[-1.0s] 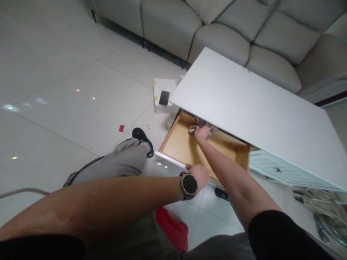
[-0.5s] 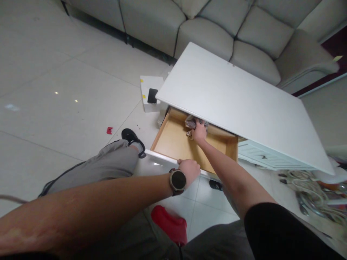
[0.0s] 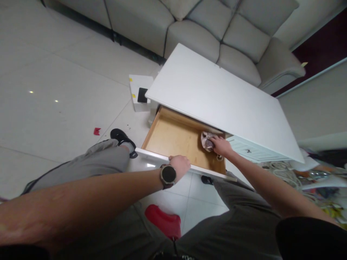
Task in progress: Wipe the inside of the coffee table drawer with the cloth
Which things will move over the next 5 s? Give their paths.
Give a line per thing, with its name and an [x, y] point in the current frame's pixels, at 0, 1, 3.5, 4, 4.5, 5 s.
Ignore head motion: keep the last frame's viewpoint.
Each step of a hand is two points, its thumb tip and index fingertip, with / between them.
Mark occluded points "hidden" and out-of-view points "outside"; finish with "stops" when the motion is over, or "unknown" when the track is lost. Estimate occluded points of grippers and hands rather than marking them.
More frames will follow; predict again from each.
purple-brown patterned cloth: [209, 142] [231, 164] [218, 151] stops
white-fronted wooden drawer: [184, 142] [185, 142] hidden [188, 136] stops
left hand: [182, 166]/[183, 169] [184, 161]/[184, 160] unknown
right hand: [213, 145]/[209, 139] [240, 168]/[230, 154] [222, 155]/[219, 146] [222, 157]/[221, 146] [224, 159]/[223, 147] [220, 159]/[223, 147]

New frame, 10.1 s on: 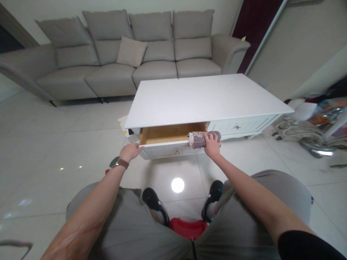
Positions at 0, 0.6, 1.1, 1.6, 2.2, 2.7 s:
purple-brown patterned cloth: [204, 139] [204, 139] [204, 139] [201, 139] [160, 145] [144, 151]
white-fronted wooden drawer: [174, 140] [174, 140] [174, 140] [173, 140] [169, 140] [162, 141]
left hand: [143, 146]/[139, 148] [143, 146]/[139, 147] [143, 146]/[139, 147] [144, 146]/[140, 148] [135, 140]/[132, 140] [127, 135]/[128, 134]
right hand: [207, 146]/[203, 135] [207, 146]/[203, 135] [207, 146]/[203, 135] [203, 145]/[200, 136] [165, 146]/[162, 140] [139, 161]/[137, 160]

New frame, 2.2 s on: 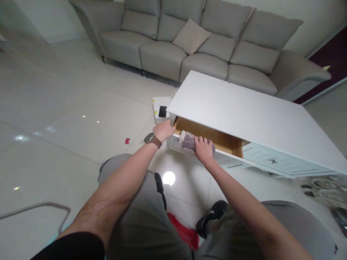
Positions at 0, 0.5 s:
purple-brown patterned cloth: [192, 142] [173, 140]
left hand: [175, 127]/[170, 126] [171, 121]/[172, 120]
right hand: [196, 146]/[195, 138] [165, 148]/[162, 145]

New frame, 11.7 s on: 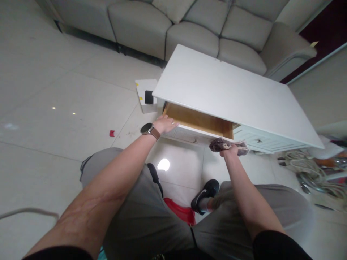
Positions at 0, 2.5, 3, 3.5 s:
purple-brown patterned cloth: [228, 147] [185, 143] [213, 145] [233, 146]
right hand: [230, 142]/[228, 138] [185, 143]/[185, 141] [213, 144]/[214, 142] [232, 143]/[234, 138]

